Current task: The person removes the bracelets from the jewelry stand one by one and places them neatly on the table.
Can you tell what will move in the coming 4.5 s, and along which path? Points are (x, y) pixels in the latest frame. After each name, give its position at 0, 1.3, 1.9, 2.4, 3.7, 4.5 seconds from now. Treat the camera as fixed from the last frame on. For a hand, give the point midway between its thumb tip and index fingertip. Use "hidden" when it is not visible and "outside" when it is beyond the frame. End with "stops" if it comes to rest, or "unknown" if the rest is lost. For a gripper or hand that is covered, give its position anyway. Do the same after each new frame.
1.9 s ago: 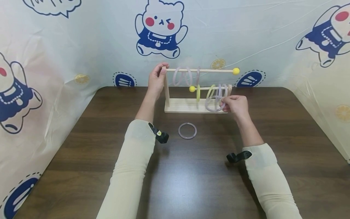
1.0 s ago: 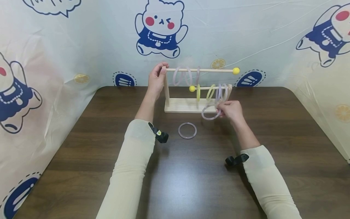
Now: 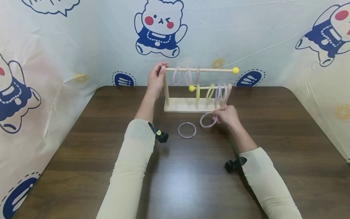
pale purple bracelet: (209, 120) (208, 126) (208, 129) stops
right hand: (209, 114) (208, 121) (207, 122) (207, 123) (203, 106) (199, 99)

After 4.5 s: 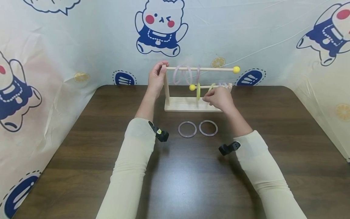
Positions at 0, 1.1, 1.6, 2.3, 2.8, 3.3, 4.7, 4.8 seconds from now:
right hand: (199, 98) (194, 79) (191, 77) (191, 77) (193, 77) (196, 76) (199, 73) (199, 72)

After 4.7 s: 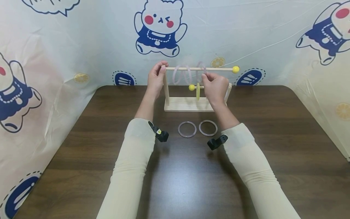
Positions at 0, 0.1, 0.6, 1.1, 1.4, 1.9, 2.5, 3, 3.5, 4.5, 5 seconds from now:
pale purple bracelet: (201, 73) (201, 72) (203, 72) (205, 72) (206, 72) (208, 71) (212, 72) (213, 72) (214, 73) (217, 74) (219, 75)
right hand: (198, 73) (198, 72) (200, 72) (203, 72) (203, 72) (206, 72) (209, 73) (212, 73) (213, 73) (217, 75) (219, 75)

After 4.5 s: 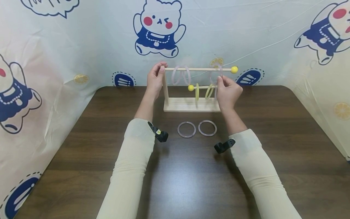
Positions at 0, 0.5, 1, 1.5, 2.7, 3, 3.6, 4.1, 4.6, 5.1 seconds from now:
pale purple bracelet: (216, 74) (218, 75) (220, 76) (222, 76) (224, 75) (226, 75) (228, 75) (229, 75) (231, 74) (232, 74)
right hand: (215, 75) (218, 76) (220, 77) (222, 76) (225, 76) (226, 76) (228, 76) (229, 75) (231, 76) (232, 77)

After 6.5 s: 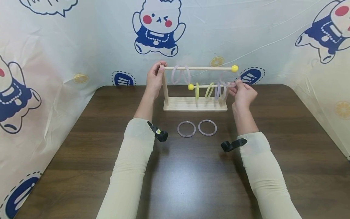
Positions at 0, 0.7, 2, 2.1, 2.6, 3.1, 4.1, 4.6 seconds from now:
pale purple bracelet: (230, 77) (227, 82) (228, 92) (228, 93) (229, 100) (230, 105) (229, 119) (230, 122)
right hand: (232, 80) (230, 82) (230, 89) (230, 90) (231, 95) (232, 100) (229, 112) (230, 115)

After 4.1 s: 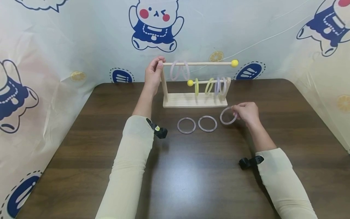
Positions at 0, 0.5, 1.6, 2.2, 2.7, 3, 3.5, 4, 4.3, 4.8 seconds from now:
right hand: (229, 109) (230, 111) (233, 116) (233, 118) (232, 119) (232, 120) (232, 119) (229, 112) (226, 107) (216, 96)

